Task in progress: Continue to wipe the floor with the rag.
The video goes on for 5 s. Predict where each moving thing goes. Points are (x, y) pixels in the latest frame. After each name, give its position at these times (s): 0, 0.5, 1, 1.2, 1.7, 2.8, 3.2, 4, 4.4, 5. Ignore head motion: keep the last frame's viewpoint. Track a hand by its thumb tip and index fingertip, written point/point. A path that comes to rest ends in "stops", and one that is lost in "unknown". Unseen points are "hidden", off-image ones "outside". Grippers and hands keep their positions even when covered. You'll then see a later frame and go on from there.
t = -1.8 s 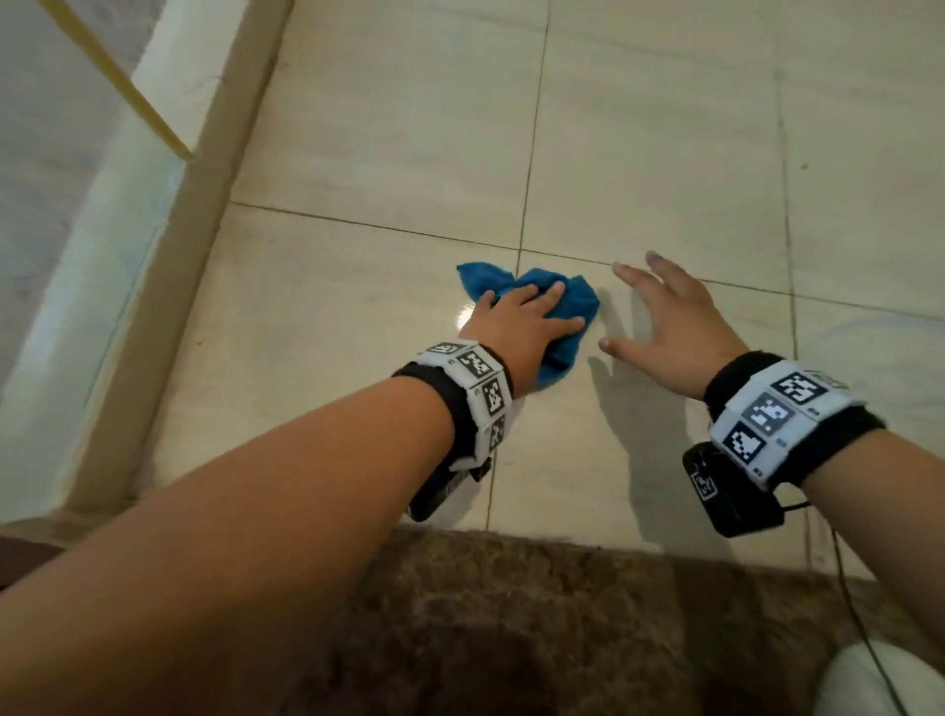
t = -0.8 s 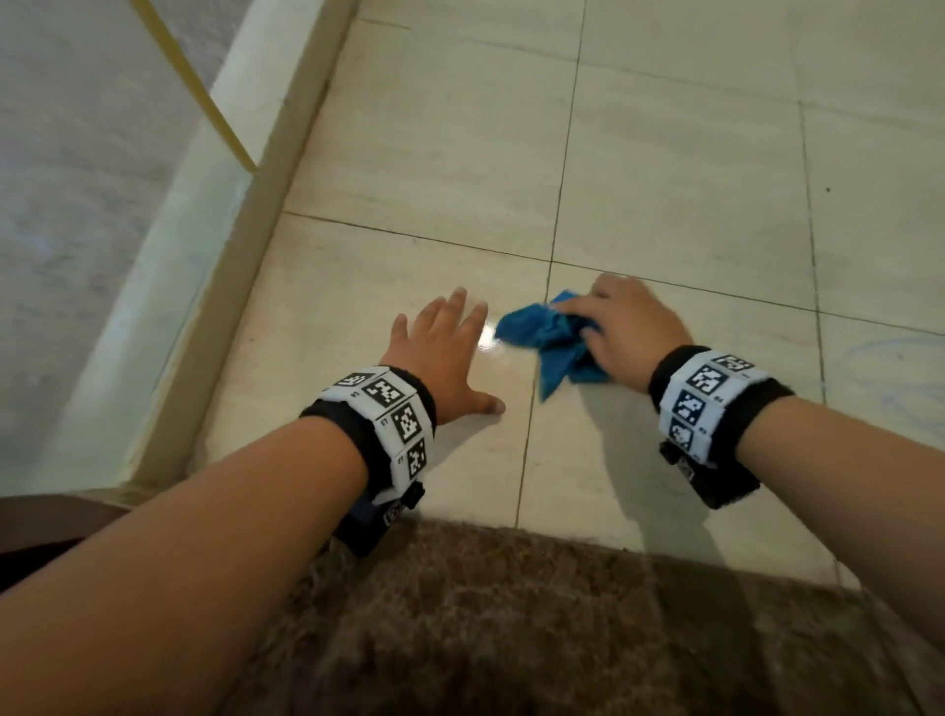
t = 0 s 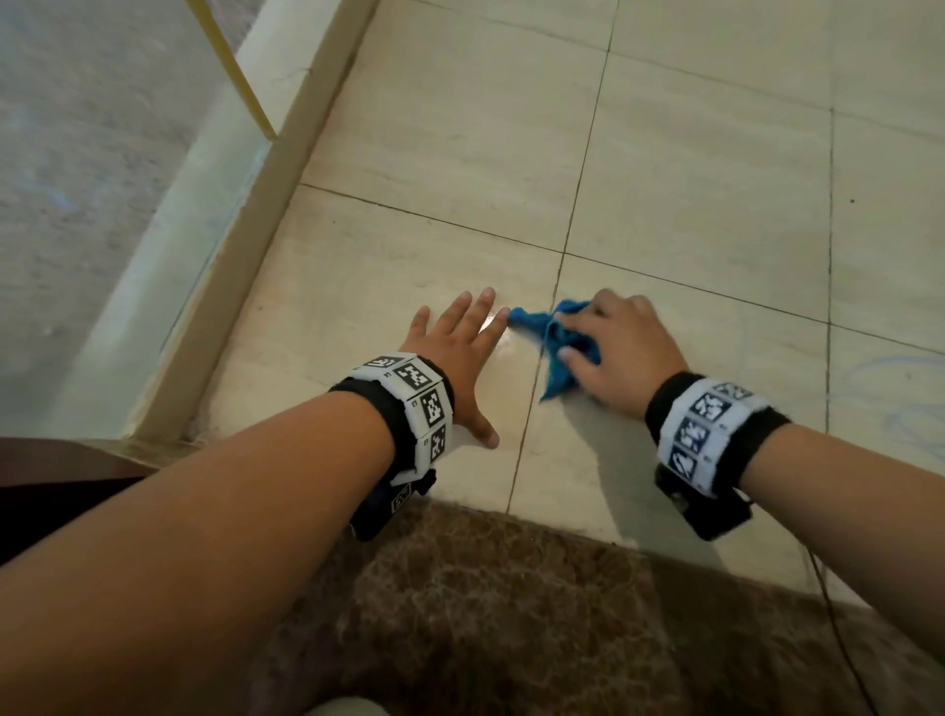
blue rag: (564, 344) (556, 455) (560, 384) (541, 468) (576, 390) (609, 308) (622, 270) (575, 306) (629, 279) (636, 300)
left hand: (495, 438)/(505, 304) (494, 440)/(504, 304) (494, 439)/(503, 304) (493, 439)/(504, 304) (507, 431)/(505, 301) (548, 406)/(552, 273) (549, 407)/(551, 274) (548, 406)/(551, 274) (547, 405)/(550, 273) (582, 414)/(595, 278)
right hand: (560, 349)/(554, 321) (566, 437)/(541, 429) (565, 379)/(546, 366) (553, 473)/(522, 467) (570, 372)/(567, 363) (609, 299)/(595, 267) (624, 297)/(611, 265) (594, 324)/(574, 311) (648, 301)/(629, 286) (642, 327)/(630, 300)

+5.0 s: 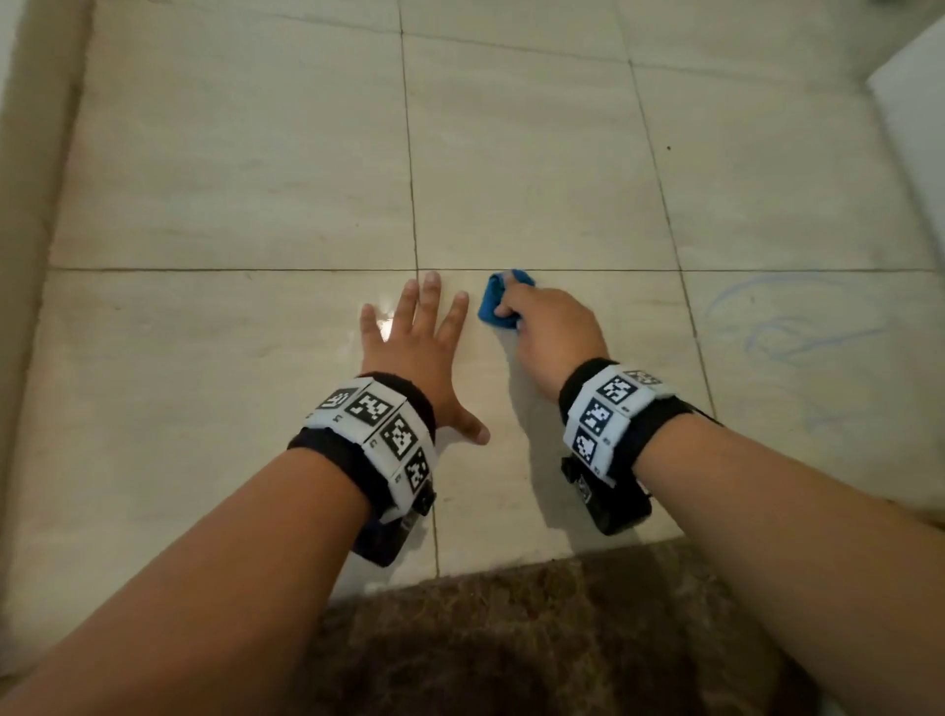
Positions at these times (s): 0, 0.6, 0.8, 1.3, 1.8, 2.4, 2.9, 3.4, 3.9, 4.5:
blue rag: (505, 300) (507, 309) (564, 280) (522, 323) (583, 287) (562, 332) (567, 343) (516, 422) (518, 470) (571, 411)
left hand: (486, 435)/(458, 288) (487, 435)/(456, 285) (484, 436)/(457, 285) (488, 456)/(464, 301) (489, 458)/(465, 300) (487, 457)/(465, 299) (479, 506)/(460, 343) (473, 505)/(459, 343) (474, 506)/(458, 344) (502, 487)/(465, 336)
right hand: (519, 327)/(500, 300) (534, 313)/(509, 297) (580, 308)/(562, 290) (551, 322)/(516, 288) (594, 294)/(572, 266) (569, 331)/(554, 298) (569, 343)/(543, 320) (525, 435)/(491, 418) (533, 464)/(498, 448) (582, 421)/(550, 396)

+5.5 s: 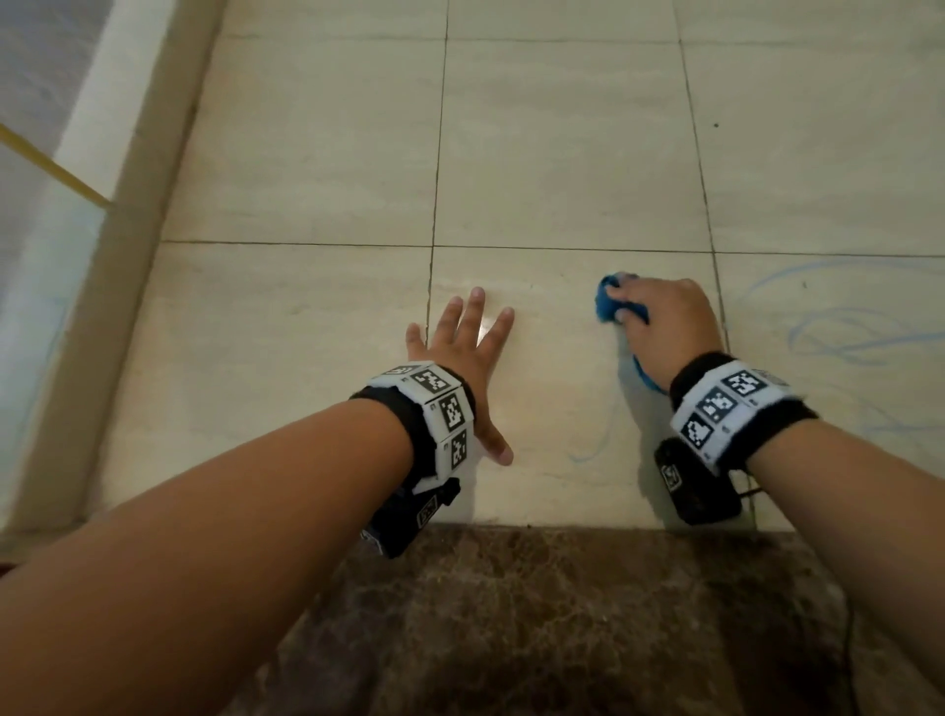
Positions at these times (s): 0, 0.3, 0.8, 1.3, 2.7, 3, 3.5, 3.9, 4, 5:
blue rag: (619, 307) (621, 318) (627, 335) (618, 377) (600, 410) (555, 456) (613, 387) (643, 380) (596, 431) (650, 429)
left hand: (503, 462)/(505, 308) (503, 461)/(506, 306) (502, 460)/(507, 307) (502, 461)/(507, 308) (524, 486)/(540, 332) (525, 481)/(541, 329) (524, 484)/(542, 329) (525, 485)/(542, 330) (525, 485)/(542, 330) (561, 482)/(578, 326)
right hand: (617, 324)/(603, 297) (632, 317)/(608, 294) (626, 344)/(603, 316) (631, 364)/(603, 345) (612, 405)/(582, 389) (561, 447)/(530, 434) (609, 387)/(580, 363) (644, 380)/(614, 357) (606, 442)/(571, 421) (670, 422)/(633, 405)

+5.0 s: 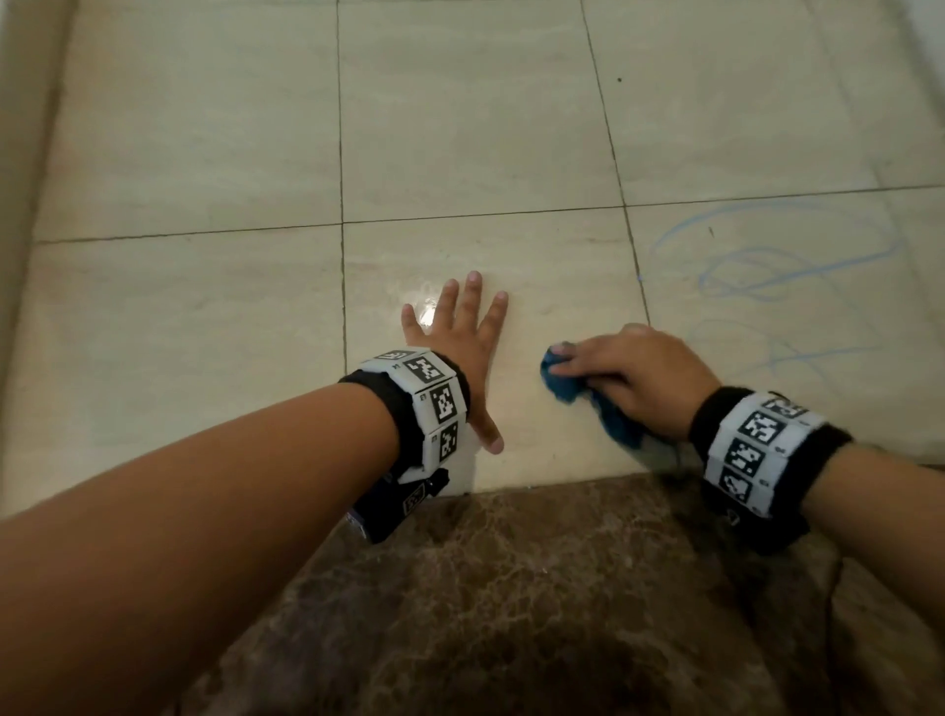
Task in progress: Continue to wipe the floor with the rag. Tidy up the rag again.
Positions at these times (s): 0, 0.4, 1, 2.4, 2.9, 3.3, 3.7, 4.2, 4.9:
blue rag: (576, 385) (626, 358) (545, 356) (661, 215) (653, 234) (643, 239) (655, 253) (675, 236) (683, 243)
left hand: (494, 447)/(498, 291) (493, 447)/(495, 293) (495, 448)/(497, 295) (642, 208)/(622, 124) (618, 187)/(630, 173) (607, 186)/(622, 172) (659, 249)/(644, 212) (729, 261)/(669, 207) (672, 264)/(690, 194)
right hand: (594, 376)/(558, 364) (634, 360)/(601, 334) (561, 339)/(519, 321) (674, 170)/(662, 99) (724, 247)/(696, 178) (682, 249)/(668, 227) (676, 240)/(676, 204) (705, 221)/(695, 192) (693, 228)/(680, 180)

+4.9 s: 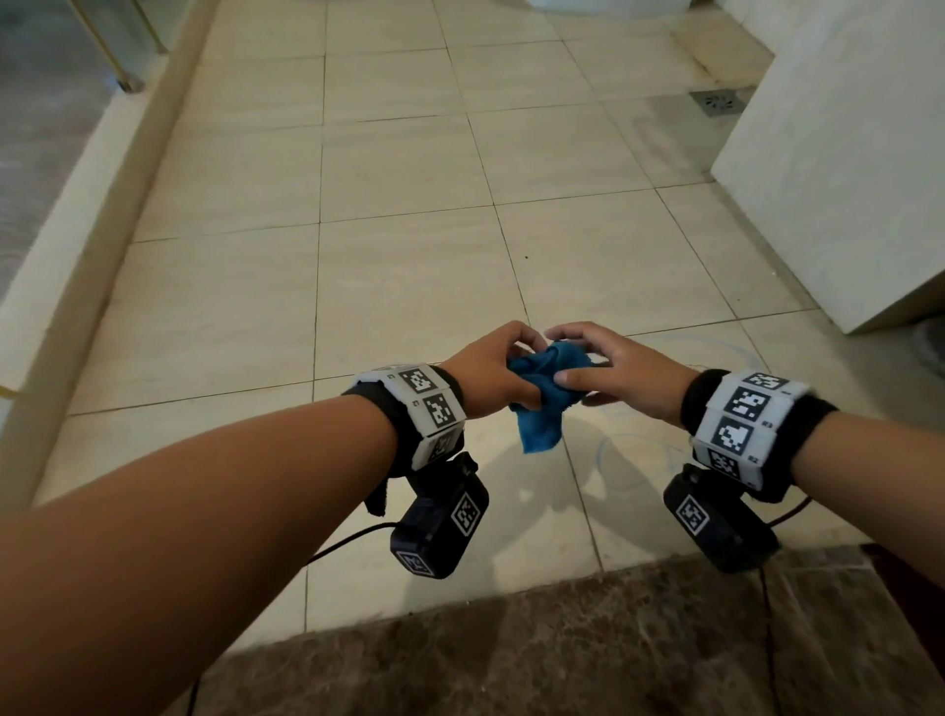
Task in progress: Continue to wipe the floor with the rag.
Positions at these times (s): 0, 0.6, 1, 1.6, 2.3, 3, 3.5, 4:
blue rag: (548, 387) (573, 372) (591, 346) (586, 368) (623, 336) (633, 340) (653, 337) (604, 372)
left hand: (540, 403)/(545, 355) (550, 456)/(524, 356) (552, 481)/(526, 365) stops
right hand: (553, 377)/(543, 342) (566, 391)/(566, 376) (582, 365)/(577, 330) (584, 380)/(574, 356) (616, 350)/(608, 327) (629, 357)/(629, 331) (656, 350)/(651, 326) (609, 380)/(593, 364)

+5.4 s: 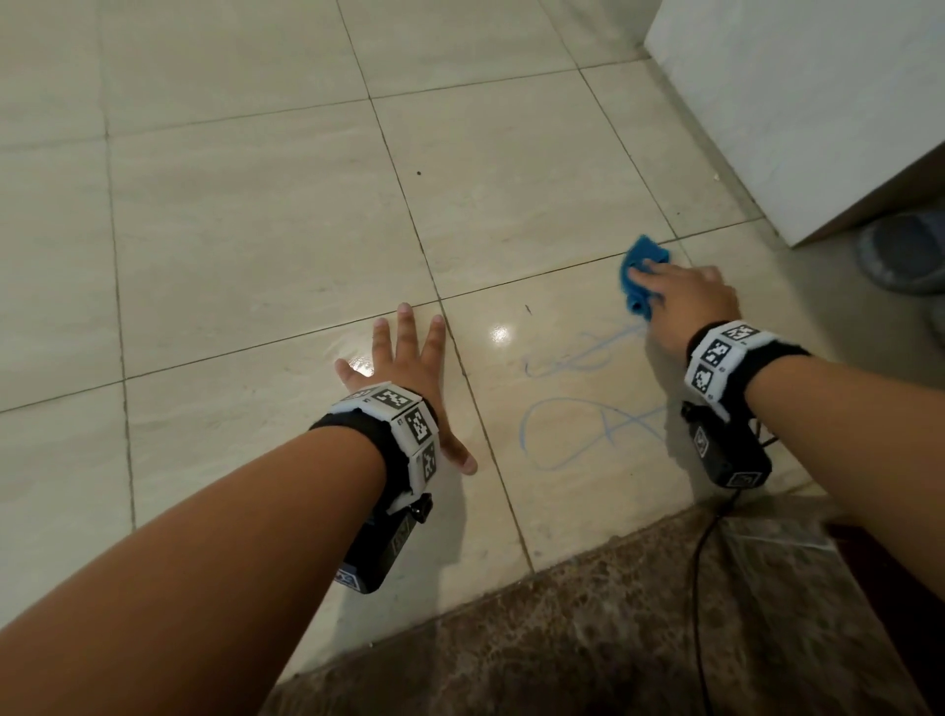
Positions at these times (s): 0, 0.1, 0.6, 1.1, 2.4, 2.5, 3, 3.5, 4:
blue rag: (644, 276) (689, 276) (620, 310) (572, 300) (503, 430) (532, 384) (588, 352) (538, 416) (546, 420)
left hand: (470, 472)/(435, 317) (470, 473)/(435, 318) (472, 472)/(435, 319) (467, 478)/(437, 324) (481, 511)/(458, 355) (474, 511)/(458, 357) stops
right hand: (665, 301)/(642, 267) (683, 307)/(681, 270) (638, 330)/(613, 295) (567, 312)/(567, 285) (511, 440)/(488, 416) (538, 392)/(519, 363) (575, 366)/(584, 337) (544, 436)/(518, 398) (554, 427)/(529, 389)

